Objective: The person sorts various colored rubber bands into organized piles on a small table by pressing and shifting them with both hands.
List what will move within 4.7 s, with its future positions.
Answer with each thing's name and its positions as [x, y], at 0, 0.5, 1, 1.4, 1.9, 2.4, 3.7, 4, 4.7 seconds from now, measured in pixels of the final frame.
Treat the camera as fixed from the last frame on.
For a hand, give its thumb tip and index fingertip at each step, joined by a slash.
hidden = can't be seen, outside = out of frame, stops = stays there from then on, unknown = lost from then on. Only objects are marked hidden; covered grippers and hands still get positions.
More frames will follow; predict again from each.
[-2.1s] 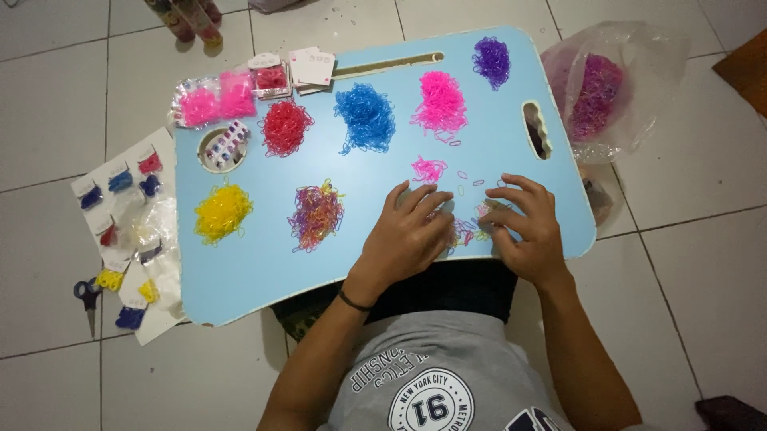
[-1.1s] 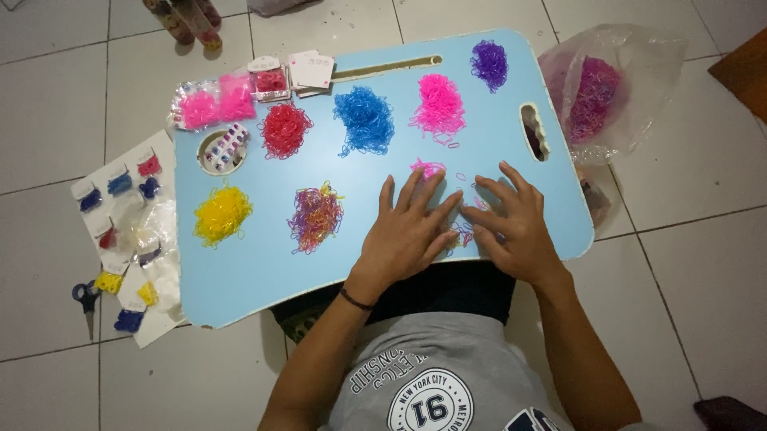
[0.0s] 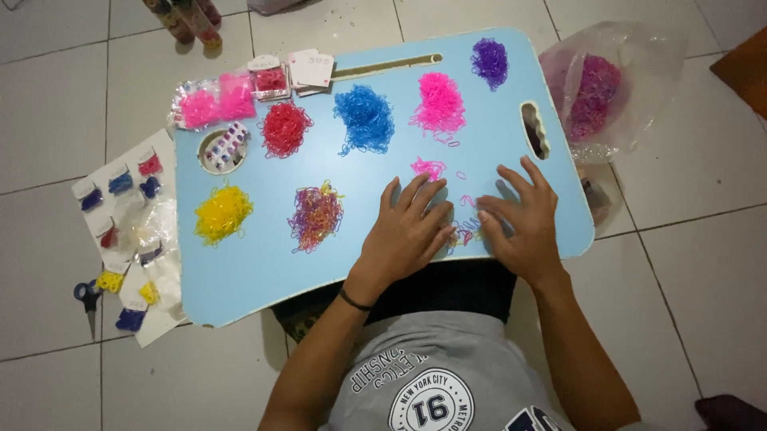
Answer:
left hand: [452, 229]/[450, 204] [453, 225]/[449, 187] [453, 227]/[453, 193] [451, 224]/[453, 189] [446, 217]/[443, 179] [447, 220]/[448, 187] [452, 230]/[453, 211] [454, 232]/[455, 212] [455, 230]/[446, 216]
right hand: [479, 209]/[477, 203] [466, 213]/[464, 187] [457, 220]/[460, 179] [446, 202]/[446, 173] [478, 194]/[465, 166] [514, 228]/[513, 216] [474, 222]/[464, 206] [489, 210]/[483, 206] [477, 221]/[474, 202]

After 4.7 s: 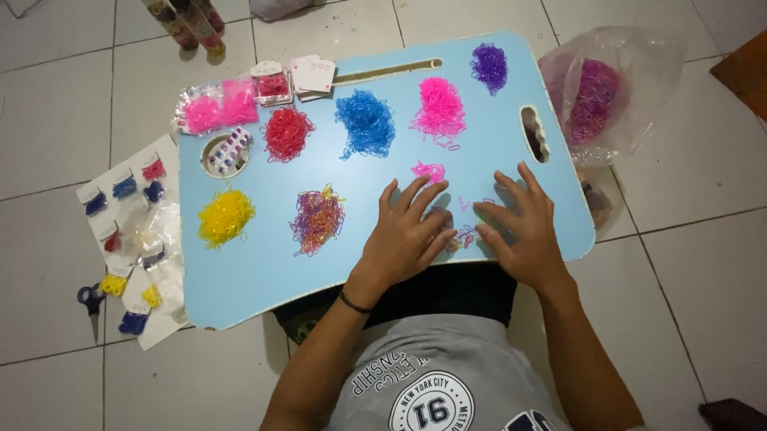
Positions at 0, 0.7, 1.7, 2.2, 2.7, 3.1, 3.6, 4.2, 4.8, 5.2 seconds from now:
loose bunch of mixed-color rubber bands: [466, 235] [465, 238] [463, 237] [481, 225] [482, 226] [484, 224] [480, 226] [479, 227] [472, 233] [473, 231]
left hand: [455, 233]/[447, 219] [454, 227]/[452, 202] [445, 215]/[440, 183] [461, 251]/[465, 233] [459, 246]/[456, 235] [457, 243]/[454, 228] [458, 245]/[454, 228] [458, 245]/[455, 226] [460, 250]/[465, 219] [460, 247]/[457, 221]
right hand: [477, 223]/[474, 205] [470, 228]/[477, 184] [471, 224]/[479, 186] [505, 208]/[506, 177] [513, 215]/[500, 215] [520, 209]/[510, 206] [508, 213]/[495, 207] [504, 215]/[491, 207] [481, 230]/[472, 231] [489, 224]/[478, 220]

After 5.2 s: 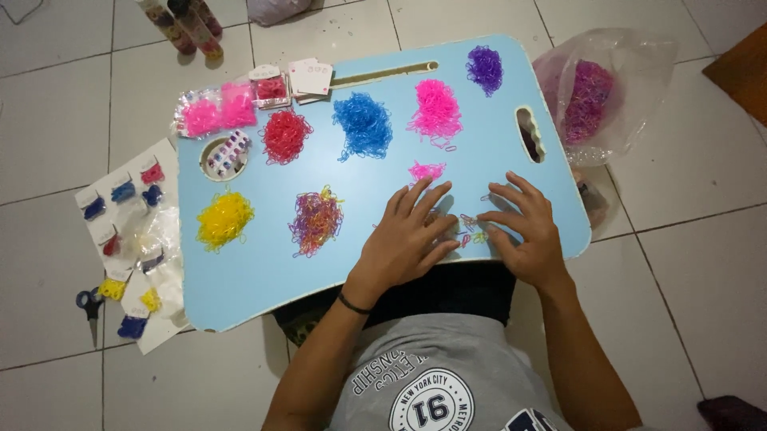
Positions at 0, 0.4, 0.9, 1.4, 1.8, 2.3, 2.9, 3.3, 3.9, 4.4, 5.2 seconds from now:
loose bunch of mixed-color rubber bands: [471, 230] [475, 230] [475, 227] [476, 228] [473, 232] [470, 234] [468, 232] [463, 234] [460, 235] [459, 240] [455, 234]
left hand: [459, 245]/[456, 220] [458, 245]/[455, 222] [457, 244]/[454, 220] [457, 244]/[454, 221] [458, 247]/[460, 218] [458, 247]/[460, 222] [455, 239]/[451, 218] [453, 237]/[456, 206] [453, 237]/[457, 199] [451, 231]/[449, 196] [430, 217]/[430, 202]
right hand: [487, 222]/[477, 218] [501, 213]/[494, 212] [495, 212]/[486, 206] [508, 210]/[496, 210] [489, 220]/[478, 215] [483, 222]/[471, 211] [487, 221]/[478, 215] [477, 223]/[468, 202] [462, 230]/[462, 190] [463, 212]/[462, 179] [483, 201]/[476, 182]

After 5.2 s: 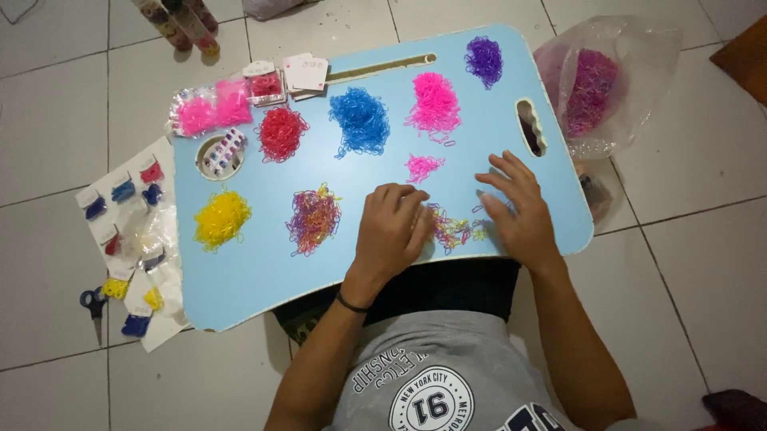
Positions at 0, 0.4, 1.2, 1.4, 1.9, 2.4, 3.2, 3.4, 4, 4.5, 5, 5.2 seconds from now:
loose bunch of mixed-color rubber bands: [455, 229] [473, 227] [443, 214] [440, 216] [448, 215] [447, 214] [442, 219] [445, 218] [445, 218] [444, 221] [443, 223] [438, 226]
left hand: [430, 212]/[429, 196] [447, 235]/[454, 212] [431, 208]/[433, 192] [437, 217]/[435, 210] [442, 218]/[436, 219] [434, 211]/[433, 212] [432, 210]/[430, 212] [439, 214]/[436, 216] [431, 209]/[432, 211] [435, 209]/[432, 215] [433, 206]/[436, 201] [422, 201]/[429, 193]
right hand: [483, 195]/[476, 175] [513, 185]/[497, 170] [459, 214]/[456, 200] [452, 226]/[447, 204] [453, 223]/[450, 212] [458, 217]/[460, 211] [460, 216]/[460, 209] [452, 224]/[447, 209] [457, 224]/[454, 206] [448, 231]/[447, 199] [450, 233]/[451, 207] [442, 240]/[438, 203]

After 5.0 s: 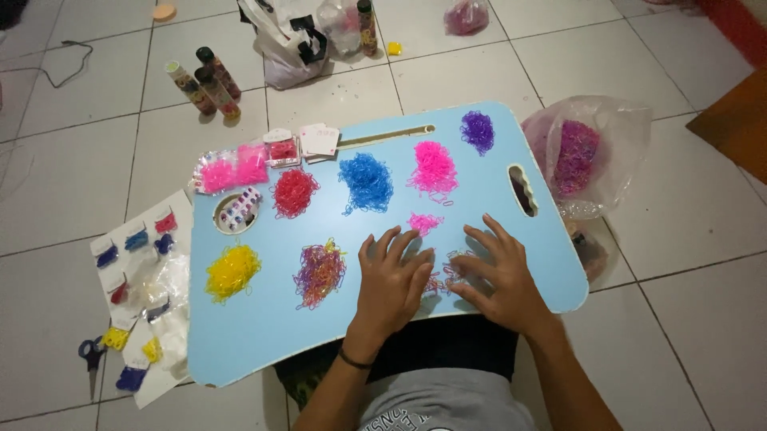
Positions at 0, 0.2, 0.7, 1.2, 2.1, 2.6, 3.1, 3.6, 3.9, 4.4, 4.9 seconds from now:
loose bunch of mixed-color rubber bands: [440, 280] [435, 282] [428, 281] [428, 278] [442, 279] [450, 276] [451, 272] [453, 274] [439, 277] [436, 279] [409, 278]
left hand: [430, 264]/[433, 258] [420, 259]/[426, 250] [408, 252]/[414, 253] [393, 251]/[410, 238] [411, 280]/[415, 265] [427, 296]/[434, 268] [415, 280]/[418, 269] [415, 282]/[418, 270] [415, 282]/[419, 270] [412, 284]/[416, 272] [374, 257]/[384, 245]
right hand: [446, 289]/[448, 264] [439, 296]/[435, 260] [435, 273]/[439, 228] [455, 252]/[456, 234] [471, 248]/[469, 239] [469, 248]/[466, 241] [513, 252]/[518, 228] [452, 302]/[478, 240] [458, 274]/[454, 255] [450, 286]/[449, 249] [460, 259]/[449, 249]

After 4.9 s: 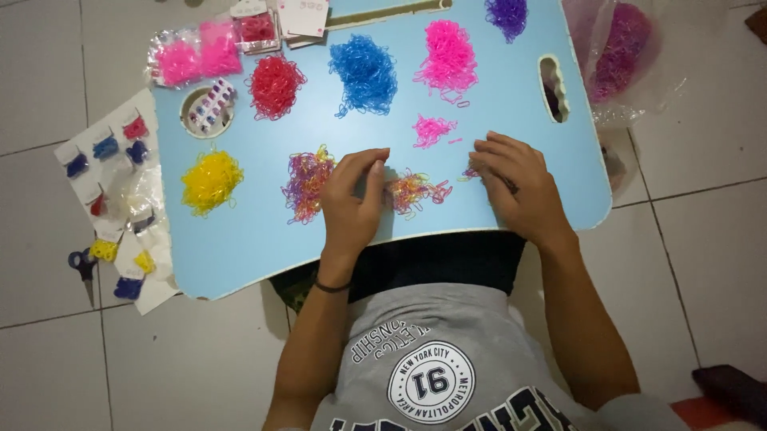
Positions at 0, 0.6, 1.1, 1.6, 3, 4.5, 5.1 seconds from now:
loose bunch of mixed-color rubber bands: [418, 190] [443, 184] [433, 187] [450, 186] [463, 185] [382, 194] [309, 179]
left hand: [379, 164]/[390, 150] [439, 228]/[449, 185] [408, 221]/[399, 174] [454, 214]/[434, 159] [424, 176]/[439, 152] [250, 183]/[247, 158] [265, 182]/[276, 150]
right hand: [480, 169]/[468, 157] [480, 174]/[472, 157] [480, 176]/[473, 157] [489, 171]/[488, 140] [534, 155]/[521, 138] [359, 225]/[359, 167] [296, 191]/[300, 142]

